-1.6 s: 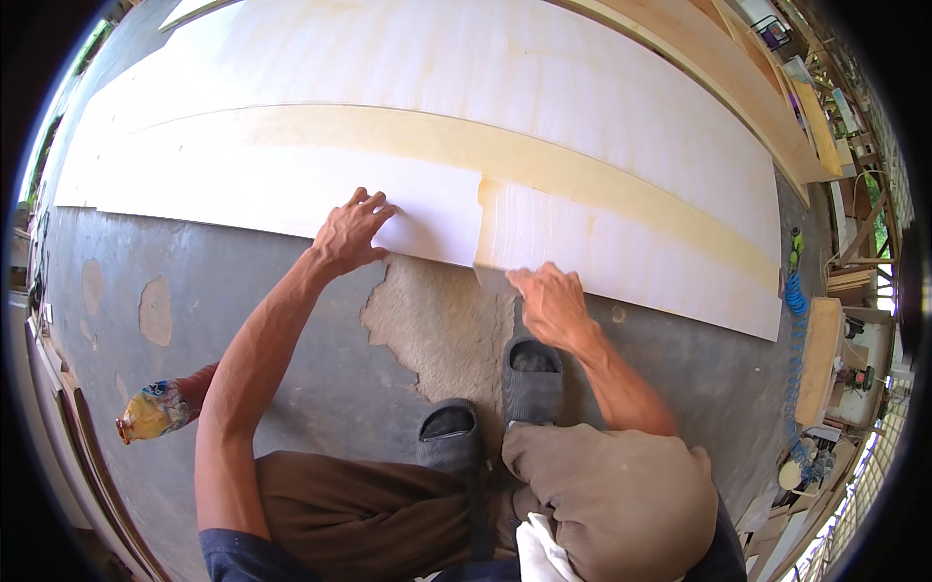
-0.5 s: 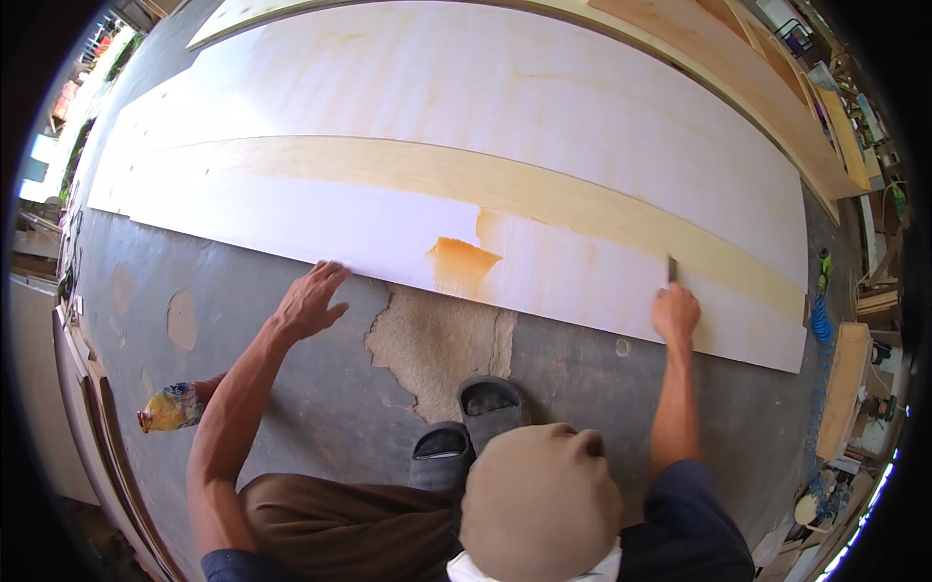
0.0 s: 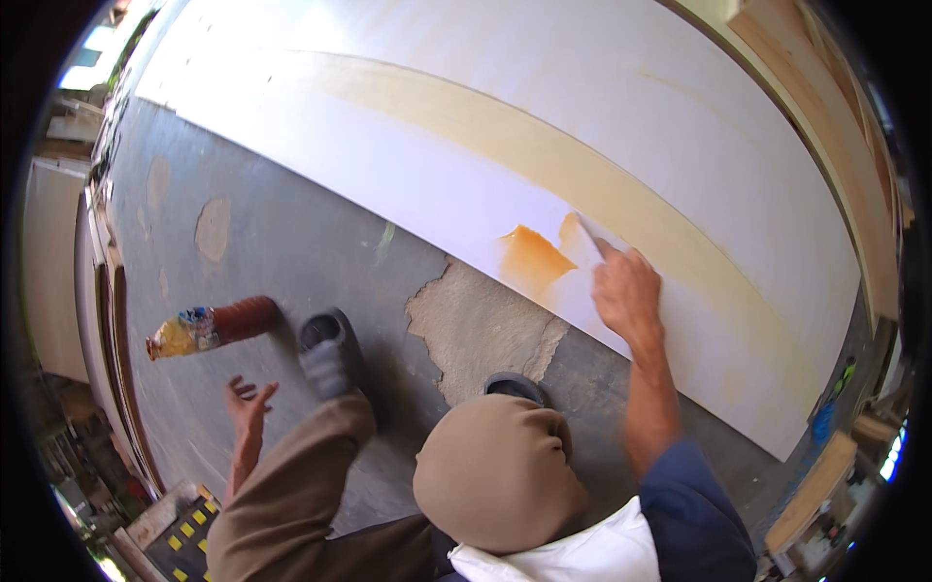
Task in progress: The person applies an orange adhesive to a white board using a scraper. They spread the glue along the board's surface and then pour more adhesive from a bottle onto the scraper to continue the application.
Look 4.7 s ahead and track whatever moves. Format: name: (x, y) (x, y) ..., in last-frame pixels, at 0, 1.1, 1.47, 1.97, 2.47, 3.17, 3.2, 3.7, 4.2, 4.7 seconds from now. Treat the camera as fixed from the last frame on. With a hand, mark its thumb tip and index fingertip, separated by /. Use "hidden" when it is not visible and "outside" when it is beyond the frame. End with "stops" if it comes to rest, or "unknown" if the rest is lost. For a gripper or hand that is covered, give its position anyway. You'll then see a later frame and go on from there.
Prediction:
flat rectangular scraper: (591, 237) (598, 241) (608, 279) (566, 243) (527, 260) (562, 227) (562, 226) (562, 230) (564, 224) (503, 309)
plastic bottle of orange adhesive: (213, 326) (172, 243) (170, 246) (129, 241) stops
left hand: (272, 385)/(242, 375) (230, 226)/(214, 217) (230, 228)/(219, 217) (236, 238)/(238, 214) (336, 197)/(394, 141) (338, 191)/(405, 134) stops
right hand: (601, 271)/(601, 257) (603, 267)/(611, 251) (621, 308)/(621, 285) (576, 271)/(576, 239) (547, 301)/(547, 263) (577, 256)/(578, 218) (576, 257)/(578, 217) (570, 261)/(575, 222) (577, 251)/(580, 218) (526, 332)/(524, 297)

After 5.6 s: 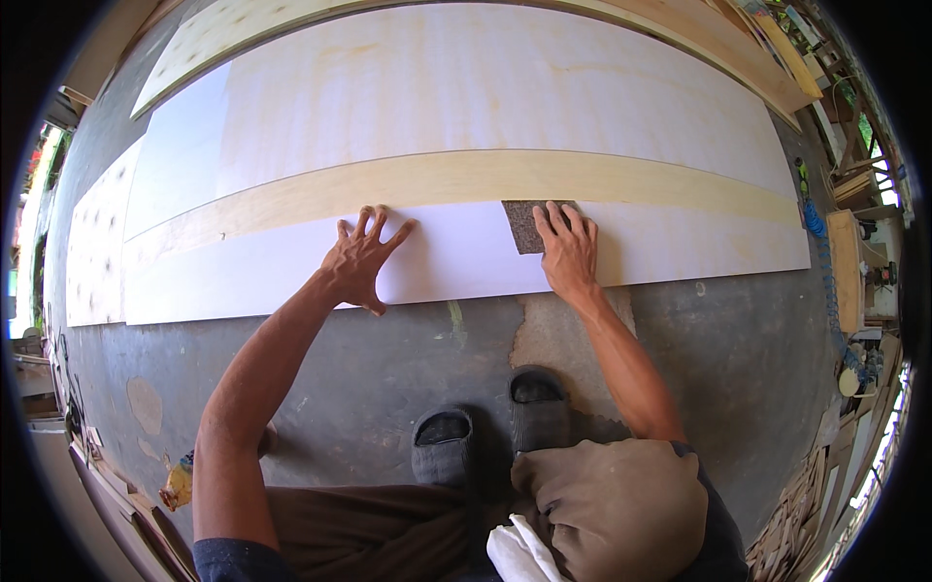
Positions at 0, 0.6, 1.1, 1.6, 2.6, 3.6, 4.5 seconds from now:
flat rectangular scraper: (532, 226) (540, 257) (498, 255) (484, 228) (502, 313) (436, 229) (426, 296)
right hand: (554, 239)/(539, 207) (565, 273)/(547, 245) (529, 274)/(514, 240) (506, 241)/(497, 210) (527, 323)/(515, 299) (458, 240)/(450, 212) (460, 313)/(449, 287)

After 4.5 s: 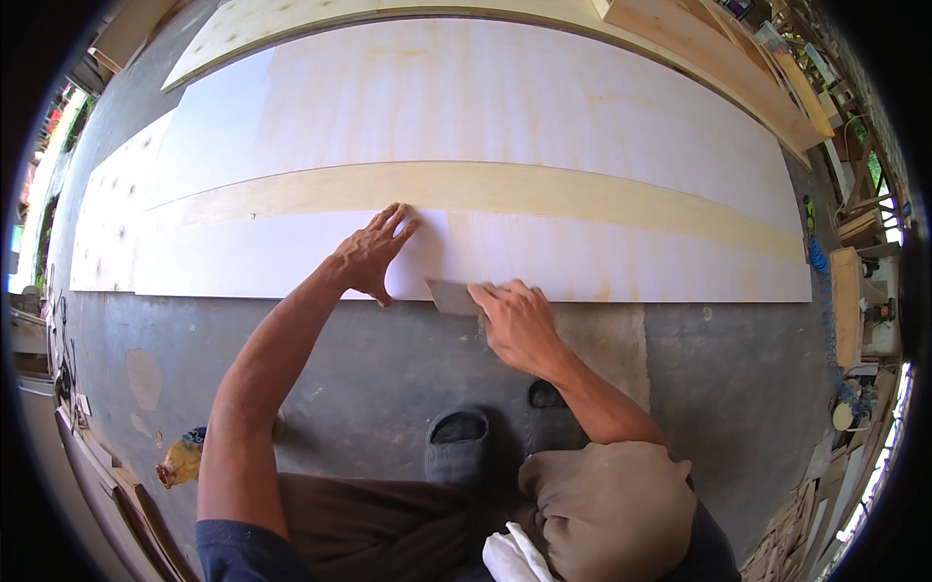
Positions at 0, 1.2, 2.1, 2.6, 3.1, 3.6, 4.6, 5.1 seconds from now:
flat rectangular scraper: (456, 297) (612, 224) (427, 305) (420, 243) (418, 237) (419, 249) (393, 310) (366, 263)
left hand: (383, 306)/(415, 222) (333, 307)/(355, 220) stops
right hand: (487, 316)/(479, 290) (607, 253)/(613, 255) (461, 304)/(458, 299) (443, 252)/(436, 226) (437, 248)/(434, 218) (446, 258)/(437, 236) (433, 323)/(419, 300) (401, 272)/(395, 249)

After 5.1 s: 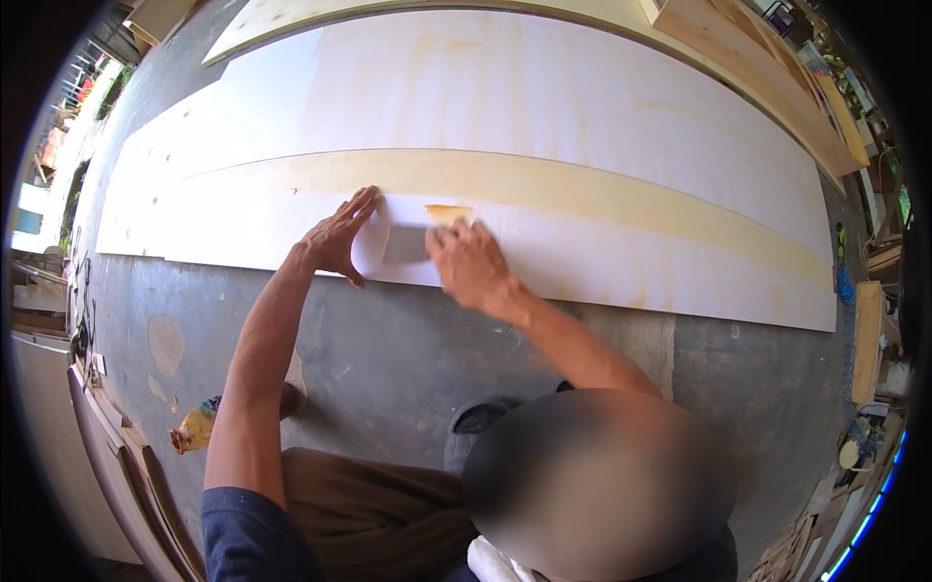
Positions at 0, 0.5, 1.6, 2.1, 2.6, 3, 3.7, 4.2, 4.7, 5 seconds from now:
flat rectangular scraper: (412, 244) (423, 297) (423, 229) (434, 246) (720, 271) (469, 190) (716, 309) (462, 278) (389, 297) (452, 271)
plastic bottle of orange adhesive: (205, 419) (205, 419) (205, 419) (205, 419) (205, 419) (205, 419) (205, 419) (205, 419) (241, 402) (195, 349)
left hand: (358, 284)/(378, 194) (359, 285)/(379, 193) (360, 283)/(380, 193) (362, 282)/(382, 191) (363, 281)/(385, 190) (341, 284)/(342, 203) (179, 425)/(154, 406) (248, 443)/(223, 455) (229, 391)/(209, 395) (210, 337)/(181, 329)
right hand: (447, 257)/(443, 234) (462, 307)/(460, 299) (441, 246)/(444, 219) (452, 263)/(450, 236) (706, 284)/(708, 289) (459, 233)/(464, 238) (737, 316)/(714, 297) (477, 323)/(480, 327) (405, 319)/(424, 326) (458, 290)/(460, 288)

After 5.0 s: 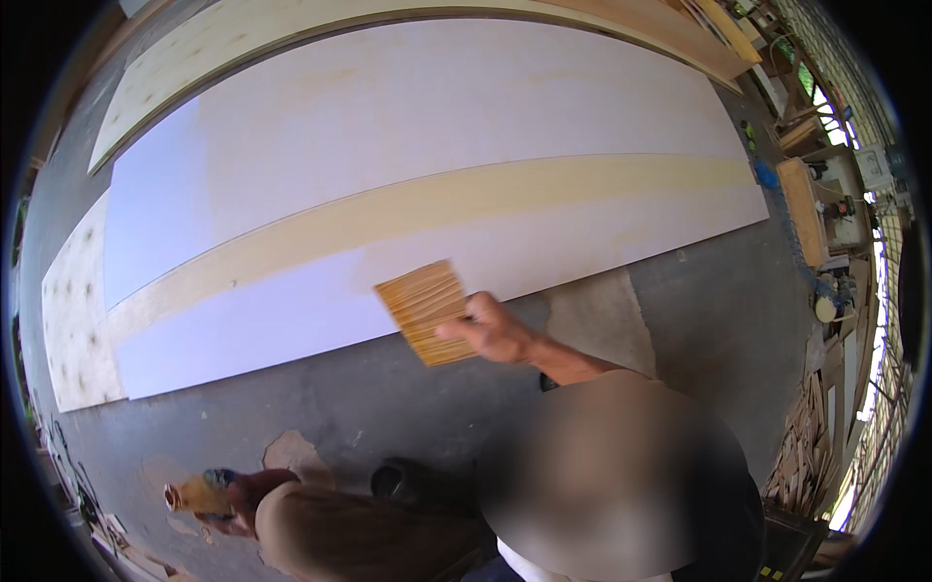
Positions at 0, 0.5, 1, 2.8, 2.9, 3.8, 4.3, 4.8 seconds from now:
flat rectangular scraper: (428, 311) (438, 303) (452, 280) (350, 304) (331, 295) (378, 260) stops
plastic bottle of orange adhesive: (233, 496) (172, 411) (174, 388) (145, 420) stops
left hand: (219, 465)/(186, 470) (218, 394)/(196, 324) (232, 363)/(240, 299) (158, 389)/(117, 378) (158, 394)/(118, 389) (158, 399)/(119, 401) stops
right hand: (442, 327)/(440, 324) (441, 314)/(434, 305) (449, 289)/(446, 282) (374, 312)/(355, 297) (353, 303)/(336, 287) (401, 266)/(376, 248) (404, 272)/(377, 251) (400, 266)/(379, 250)

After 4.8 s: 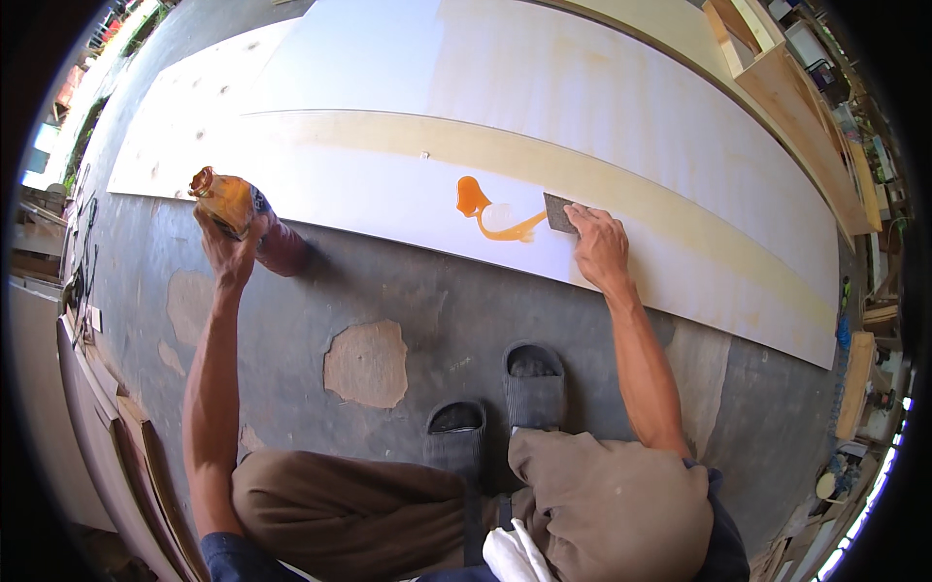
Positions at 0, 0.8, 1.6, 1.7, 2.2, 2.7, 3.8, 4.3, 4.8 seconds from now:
flat rectangular scraper: (564, 214) (534, 211) (522, 226) (520, 251) (488, 200) (485, 187) (475, 236) (423, 192) (453, 184)
right hand: (583, 231)/(570, 209) (556, 228)/(540, 201) (541, 249)/(529, 221) (541, 271)/(527, 244) (510, 219)/(500, 194) (502, 202)/(498, 178) (498, 256)/(492, 243) (452, 221)/(441, 190) (471, 198)/(469, 177)

